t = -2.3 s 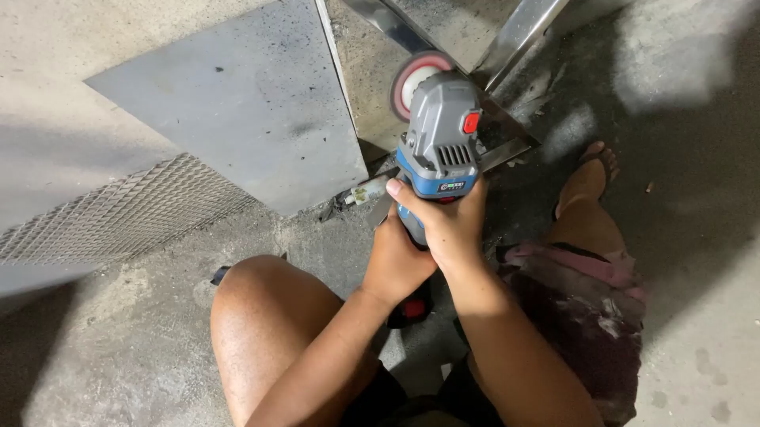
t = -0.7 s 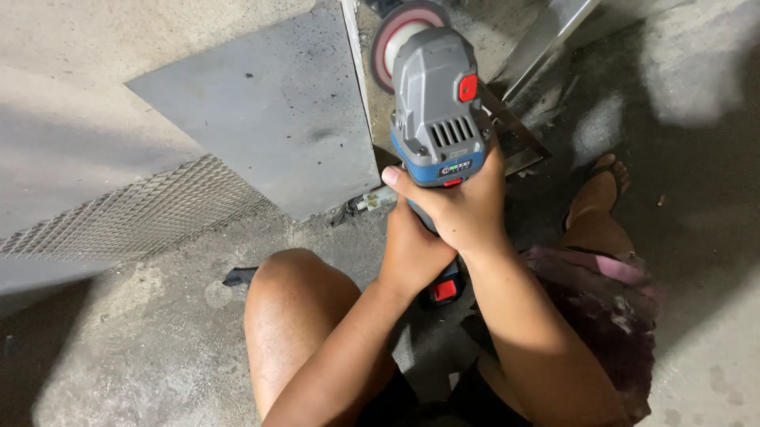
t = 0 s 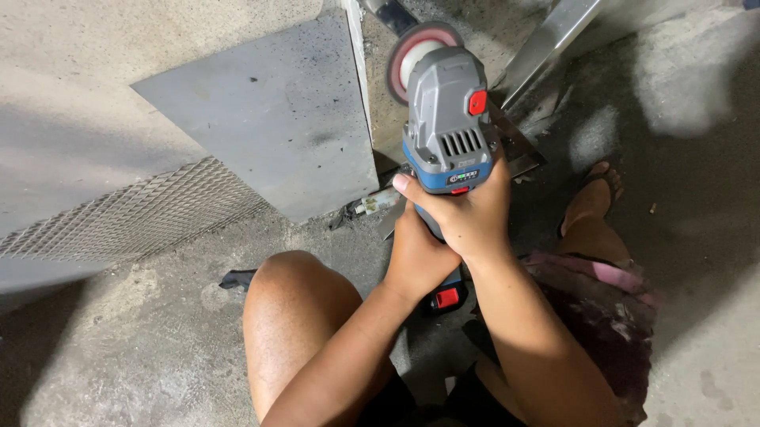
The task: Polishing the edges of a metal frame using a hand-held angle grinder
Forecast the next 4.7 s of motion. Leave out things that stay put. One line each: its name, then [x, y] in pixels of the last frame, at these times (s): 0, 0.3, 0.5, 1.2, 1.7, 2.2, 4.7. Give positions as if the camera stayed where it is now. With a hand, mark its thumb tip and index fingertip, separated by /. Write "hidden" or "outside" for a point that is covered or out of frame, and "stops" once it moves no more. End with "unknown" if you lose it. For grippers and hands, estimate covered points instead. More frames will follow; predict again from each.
blue and grey cordless angle grinder: [446, 164] [421, 158] [421, 160] [428, 154] [438, 154] [447, 157] [445, 161]
left hand: [475, 237]/[437, 201] [461, 233]/[424, 199] [461, 232]/[423, 198] [459, 231]/[423, 195] [461, 229]/[424, 194] [466, 230]/[428, 193] [459, 237]/[429, 208]
right hand: [390, 179]/[450, 128] [365, 177]/[423, 109] [362, 178]/[417, 114] [366, 170]/[428, 108] [381, 168]/[438, 115] [383, 170]/[442, 128] [398, 175]/[436, 132]

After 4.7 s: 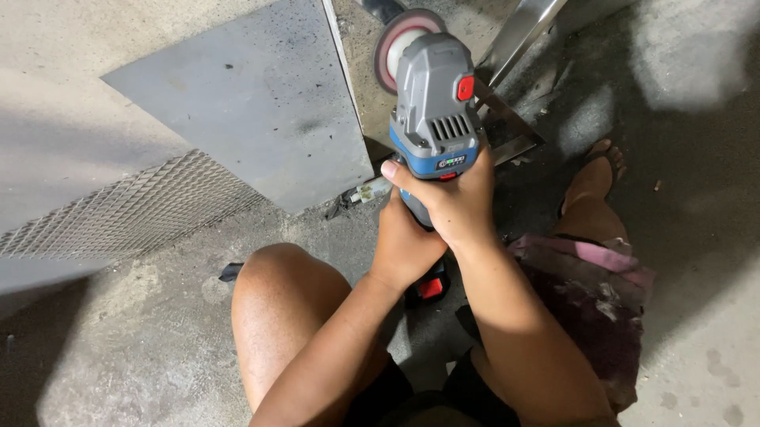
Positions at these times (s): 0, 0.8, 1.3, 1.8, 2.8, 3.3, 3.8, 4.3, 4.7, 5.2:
blue and grey cordless angle grinder: [435, 152] [425, 141] [443, 149] [453, 154] [454, 156] [463, 157] [444, 153] [446, 153] [436, 149] [437, 153]
left hand: [452, 230]/[421, 200] [440, 229]/[411, 201] [451, 228]/[419, 198] [458, 221]/[425, 191] [455, 222]/[421, 191] [448, 232]/[421, 194] [459, 223]/[421, 191] [463, 225]/[426, 191] [459, 216]/[424, 186] [455, 221]/[419, 189]
right hand: [384, 169]/[423, 122] [376, 161]/[417, 106] [381, 162]/[432, 120] [398, 162]/[439, 133] [399, 164]/[440, 135] [418, 155]/[452, 139] [406, 167]/[431, 130] [383, 163]/[439, 127] [372, 157]/[432, 116] [395, 167]/[420, 129]

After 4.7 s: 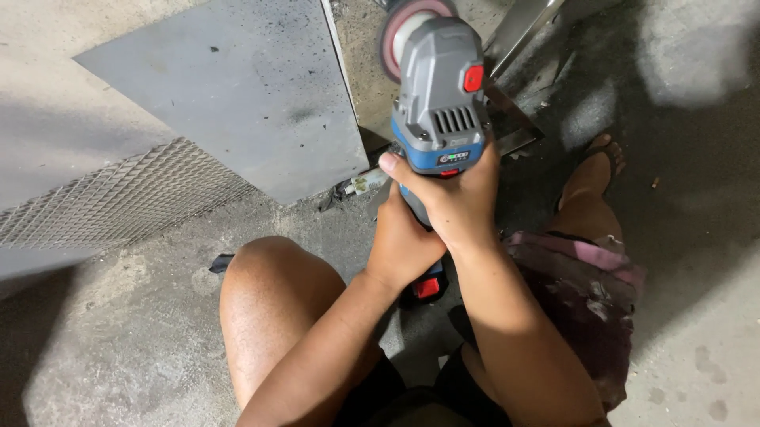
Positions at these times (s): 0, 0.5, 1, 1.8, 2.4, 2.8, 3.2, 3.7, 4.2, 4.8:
blue and grey cordless angle grinder: [437, 146] [437, 151] [430, 145] [426, 141] [427, 141] [425, 144] [439, 150] [462, 153] [464, 153] [465, 146]
left hand: [460, 215]/[423, 184] [455, 221]/[418, 186] [449, 217]/[414, 183] [449, 213]/[412, 180] [449, 211]/[411, 178] [451, 214]/[412, 180] [448, 220]/[411, 181] [433, 224]/[412, 184] [447, 221]/[418, 179] [456, 219]/[419, 175]
right hand: [371, 155]/[433, 112] [395, 165]/[421, 126] [378, 163]/[421, 111] [374, 159]/[416, 106] [359, 159]/[419, 110] [359, 161]/[419, 104] [383, 161]/[427, 125] [428, 147]/[451, 141] [418, 147]/[460, 133] [413, 140]/[461, 121]

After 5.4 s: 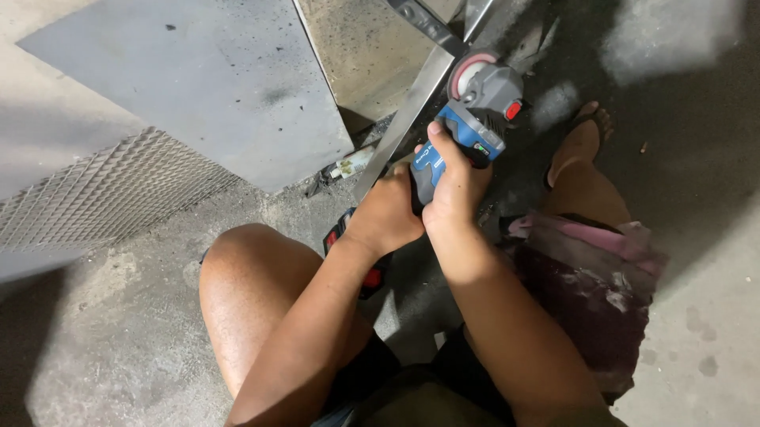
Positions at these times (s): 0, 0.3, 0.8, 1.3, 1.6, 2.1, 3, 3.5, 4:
blue and grey cordless angle grinder: [461, 140] [467, 139] [426, 187] [390, 203] [400, 205] [408, 203] [415, 208] [356, 225] [336, 216]
left hand: [420, 211]/[405, 172] [435, 212]/[416, 174] [435, 247]/[412, 220] [399, 273]/[382, 256] [406, 273]/[388, 255] [407, 273]/[391, 256] [412, 277]/[395, 261] [395, 278]/[385, 267] [387, 279]/[373, 262]
right hand: [431, 125]/[456, 125] [430, 122]/[462, 119] [440, 190]/[448, 168] [443, 261]/[447, 219] [445, 260]/[448, 219] [443, 248]/[451, 211] [444, 218]/[443, 199] [435, 120]/[460, 65] [428, 109]/[472, 59]

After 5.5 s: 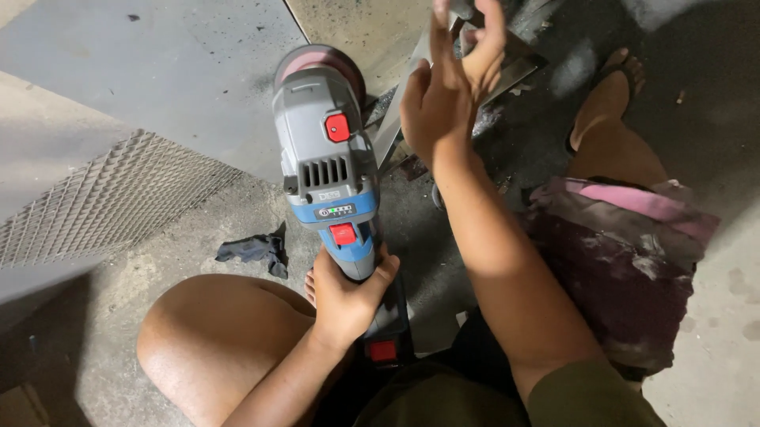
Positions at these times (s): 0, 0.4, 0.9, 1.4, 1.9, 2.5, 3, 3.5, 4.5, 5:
right hand: [433, 70]/outside [423, 71]/[457, 3] [421, 72]/[455, 8] [418, 75]/[449, 5] [433, 64]/outside [445, 76]/[454, 5] [442, 83]/[470, 9] [449, 92]/[481, 21] [447, 87]/[487, 21] [458, 94]/[491, 18]

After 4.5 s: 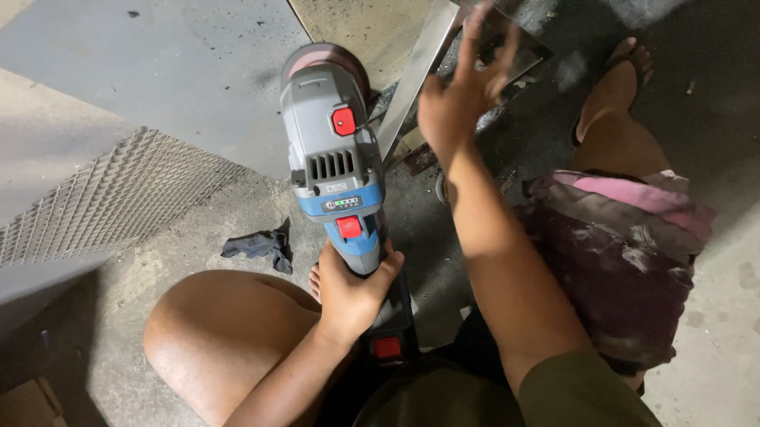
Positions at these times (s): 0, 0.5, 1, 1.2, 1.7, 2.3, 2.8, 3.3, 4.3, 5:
blue and grey cordless angle grinder: [338, 195] [338, 194] [340, 193] [339, 191] [339, 191] [357, 189] [375, 187] [388, 189] [412, 187] [468, 142]
left hand: [394, 258]/[380, 243] [395, 258]/[379, 242] [394, 256]/[379, 240] [390, 256]/[375, 238] [390, 256]/[374, 236] [400, 251]/[386, 229] [411, 253]/[398, 231] [417, 254]/[403, 234] [422, 257]/[406, 229] [461, 230]/[433, 188]
right hand: [443, 82]/[481, 14] [454, 89]/[485, 10] [473, 83]/[492, 4] [488, 74]/[510, 8] [476, 77]/[507, 7] [538, 181]/[543, 114] [588, 328]/[607, 287] [597, 297]/[671, 283] [644, 299]/[656, 314] [456, 151]/[541, 95]

